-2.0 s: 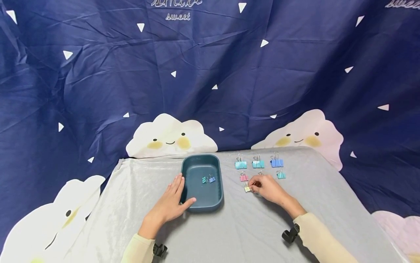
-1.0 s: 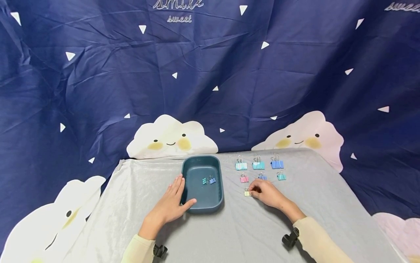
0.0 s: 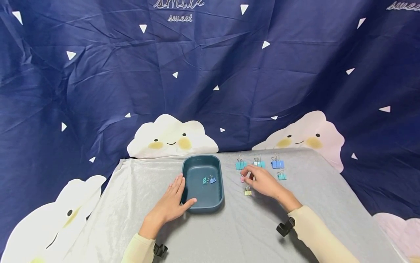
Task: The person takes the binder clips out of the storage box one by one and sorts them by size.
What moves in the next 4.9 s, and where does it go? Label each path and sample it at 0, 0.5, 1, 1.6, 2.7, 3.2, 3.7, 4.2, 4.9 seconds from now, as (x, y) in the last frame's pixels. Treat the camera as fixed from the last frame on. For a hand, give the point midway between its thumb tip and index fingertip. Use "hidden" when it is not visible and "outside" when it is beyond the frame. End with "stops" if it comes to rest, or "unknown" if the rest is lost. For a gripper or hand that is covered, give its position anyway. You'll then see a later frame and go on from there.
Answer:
small teal binder clip: (205, 180) (205, 180) (205, 180) (204, 180) hidden hidden hidden (213, 168) (220, 167)
right hand: (247, 177) (227, 169) (209, 171) (205, 182) (210, 176) (213, 171) (216, 172) (218, 169) (227, 166)

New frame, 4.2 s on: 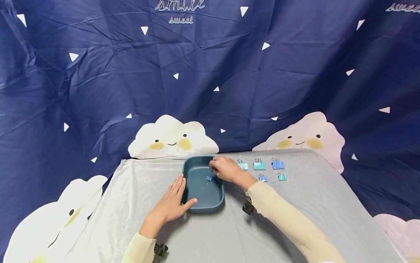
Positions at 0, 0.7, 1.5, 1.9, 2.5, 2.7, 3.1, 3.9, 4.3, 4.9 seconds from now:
small teal binder clip: (213, 169) (220, 168) (245, 173) (253, 176) (262, 185) (265, 187) (266, 190) stops
right hand: (218, 169) (227, 167) (251, 171) (259, 175) (270, 183) (272, 186) (274, 189) (273, 190) (273, 188) (270, 180)

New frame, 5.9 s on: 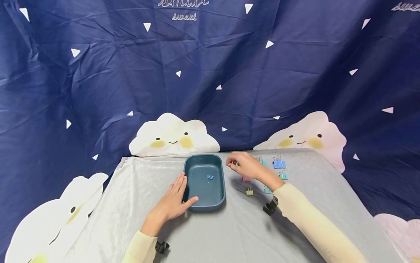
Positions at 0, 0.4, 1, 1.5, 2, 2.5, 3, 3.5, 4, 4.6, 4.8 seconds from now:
small blue binder clip: (210, 177) (210, 177) (210, 177) (210, 178) (210, 180) (210, 176) (211, 175) (211, 174) (215, 172) (225, 170) (230, 169)
right hand: (232, 165) (215, 164) (210, 169) (212, 176) (215, 181) (215, 175) (216, 175) (216, 172) (219, 170) (230, 168) (235, 168)

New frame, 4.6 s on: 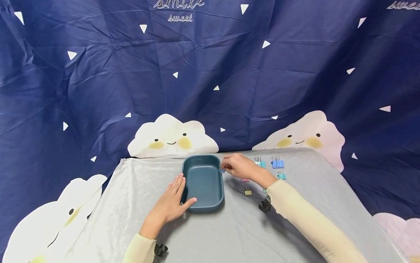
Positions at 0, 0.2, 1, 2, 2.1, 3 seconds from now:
small blue binder clip: (222, 170) (228, 169) (254, 171) (275, 179) (277, 180) (286, 189)
right hand: (228, 168) (233, 168) (260, 170) (281, 177) (284, 179) (293, 188)

